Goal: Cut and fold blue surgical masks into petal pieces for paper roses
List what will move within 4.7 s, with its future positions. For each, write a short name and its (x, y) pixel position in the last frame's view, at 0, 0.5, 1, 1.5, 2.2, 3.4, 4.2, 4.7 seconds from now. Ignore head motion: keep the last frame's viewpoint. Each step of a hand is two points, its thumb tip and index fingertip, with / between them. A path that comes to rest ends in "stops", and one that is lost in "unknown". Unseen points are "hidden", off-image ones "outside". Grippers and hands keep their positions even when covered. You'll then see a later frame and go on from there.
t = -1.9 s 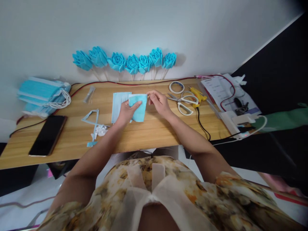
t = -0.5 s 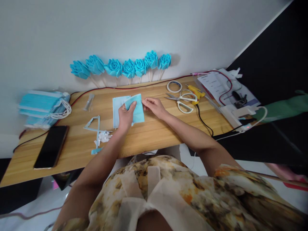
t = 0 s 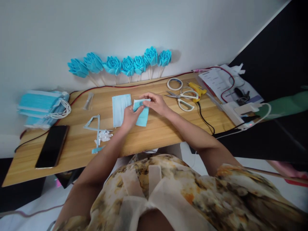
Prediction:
folded blue mask piece: (141, 112) (145, 115) (137, 107) (139, 108) (132, 104) (132, 105) (143, 114) (134, 106)
left hand: (146, 105)/(142, 110) (153, 109)/(141, 116) (140, 101)/(139, 103) (145, 103)/(141, 108) (133, 97)/(131, 102) (135, 98)/(130, 106) (150, 110)/(141, 114) (138, 101)/(136, 103)
right hand: (141, 102)/(141, 101) (142, 102)/(145, 105) (139, 105)/(149, 109) (142, 99)/(150, 104) (136, 115)/(145, 117) (133, 117)/(142, 117) (142, 100)/(145, 104) (180, 99)/(181, 92)

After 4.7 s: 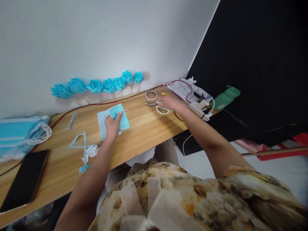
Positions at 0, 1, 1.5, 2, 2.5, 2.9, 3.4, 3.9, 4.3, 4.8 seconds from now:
folded blue mask piece: (119, 117) (96, 114) (94, 115) (98, 114) (103, 113) (106, 109) (103, 109) (102, 110) (100, 110) (117, 112)
white-handled scissors: (159, 105) (128, 111) (125, 122) (124, 122) (124, 121) (125, 116) (125, 116) (124, 116) (135, 108) (127, 106)
left hand: (122, 112)/(120, 114) (92, 107)/(95, 113) (88, 110)/(93, 113) (93, 106)/(97, 114) (100, 106)/(103, 113) (115, 111)/(109, 109) (114, 111)/(108, 111) (105, 107)/(102, 111) (104, 108)/(102, 111) (121, 112)/(115, 107)
right hand: (157, 106)/(156, 100) (125, 105)/(123, 115) (126, 120)/(124, 129) (125, 121)/(122, 129) (125, 118)/(121, 127) (126, 115)/(122, 123) (127, 114)/(122, 121) (126, 117)/(122, 124) (140, 111)/(136, 105) (110, 102)/(116, 105)

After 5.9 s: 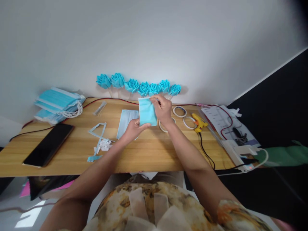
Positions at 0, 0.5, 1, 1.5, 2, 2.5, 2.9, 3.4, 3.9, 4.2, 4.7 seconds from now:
folded blue mask piece: (147, 112) (138, 118) (132, 110) (135, 117) (141, 123) (151, 119) (150, 120) (142, 121) (132, 116) (132, 116) (137, 121)
left hand: (151, 122)/(146, 125) (137, 111)/(137, 111) (126, 104)/(127, 109) (133, 108)/(132, 113) (141, 113)/(139, 117) (153, 128)/(145, 130) (152, 126)/(146, 127) (144, 116)/(141, 116) (131, 107)/(129, 113) (131, 105)/(129, 114) (137, 111)/(133, 118)
right hand: (151, 97)/(148, 101) (137, 108)/(136, 109) (136, 122)/(142, 125) (138, 121)/(143, 128) (145, 113)/(144, 115) (157, 105)/(155, 110) (154, 108)/(153, 112) (145, 114)/(144, 110) (134, 126)/(143, 130) (134, 126)/(140, 129) (143, 115)/(147, 122)

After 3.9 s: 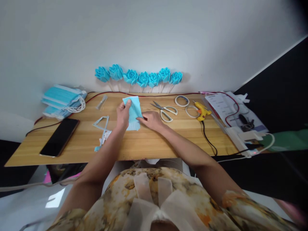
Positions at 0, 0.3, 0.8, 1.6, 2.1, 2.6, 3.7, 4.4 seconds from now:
folded blue mask piece: (133, 108) (133, 109) (139, 112) (136, 111) (126, 105) (118, 95) (147, 117) (157, 115)
white-handled scissors: (164, 110) (164, 110) (164, 110) (164, 110) (160, 112) (154, 114) (167, 119) (167, 119)
left hand: (131, 98)/(130, 106) (131, 98)/(130, 107) (138, 103)/(135, 110) (138, 102)/(134, 104) (125, 95)/(124, 100) (115, 88)/(116, 93) (152, 108)/(147, 111) (162, 126)/(152, 126)
right hand: (136, 118)/(145, 122) (136, 119)/(142, 121) (143, 106)/(148, 113) (163, 111)/(165, 109) (155, 115)/(156, 109) (155, 109)/(143, 112) (156, 105)/(154, 110) (163, 101)/(164, 108)

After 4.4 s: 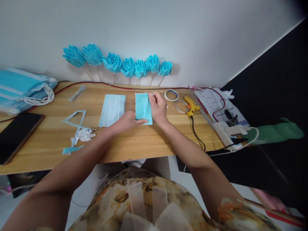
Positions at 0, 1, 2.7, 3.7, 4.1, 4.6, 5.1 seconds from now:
folded blue mask piece: (143, 108) (122, 103) (143, 108) (143, 109) (140, 110) (134, 104) (127, 102)
left hand: (148, 121)/(138, 122) (120, 87)/(118, 97) unknown
right hand: (150, 91)/(151, 101) (127, 113)/(135, 117) (149, 92)/(149, 98) (148, 93)/(147, 97) (143, 98)/(142, 101) (134, 107)/(134, 101) (127, 117)/(135, 119)

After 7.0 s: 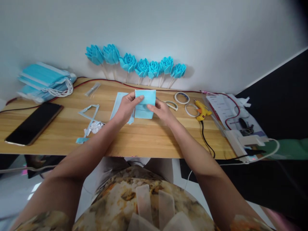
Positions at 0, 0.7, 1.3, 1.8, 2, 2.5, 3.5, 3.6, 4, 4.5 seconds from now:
folded blue mask piece: (145, 104) (145, 111) (153, 104) (152, 105) (152, 105) (143, 111) (129, 95) (128, 94) (125, 92) (123, 92)
white-handled scissors: (168, 105) (168, 105) (168, 105) (168, 105) (168, 105) (168, 105) (168, 105) (168, 105) (162, 107) hidden
left hand: (146, 96)/(144, 98) (149, 101)/(145, 106) (152, 111)/(148, 113) (153, 113)/(149, 114) (153, 115)/(149, 114) (151, 106)/(148, 107) (132, 83)/(129, 90) (130, 81)/(128, 89) (124, 82)/(124, 88) (119, 81)/(121, 86)
right hand: (146, 105)/(146, 106) (153, 100)/(154, 109) (162, 92)/(160, 98) (161, 92)/(160, 98) (160, 92)/(159, 98) (146, 103)/(146, 102) (141, 112)/(144, 115) (147, 106)/(149, 110) (161, 106)/(160, 103) unknown

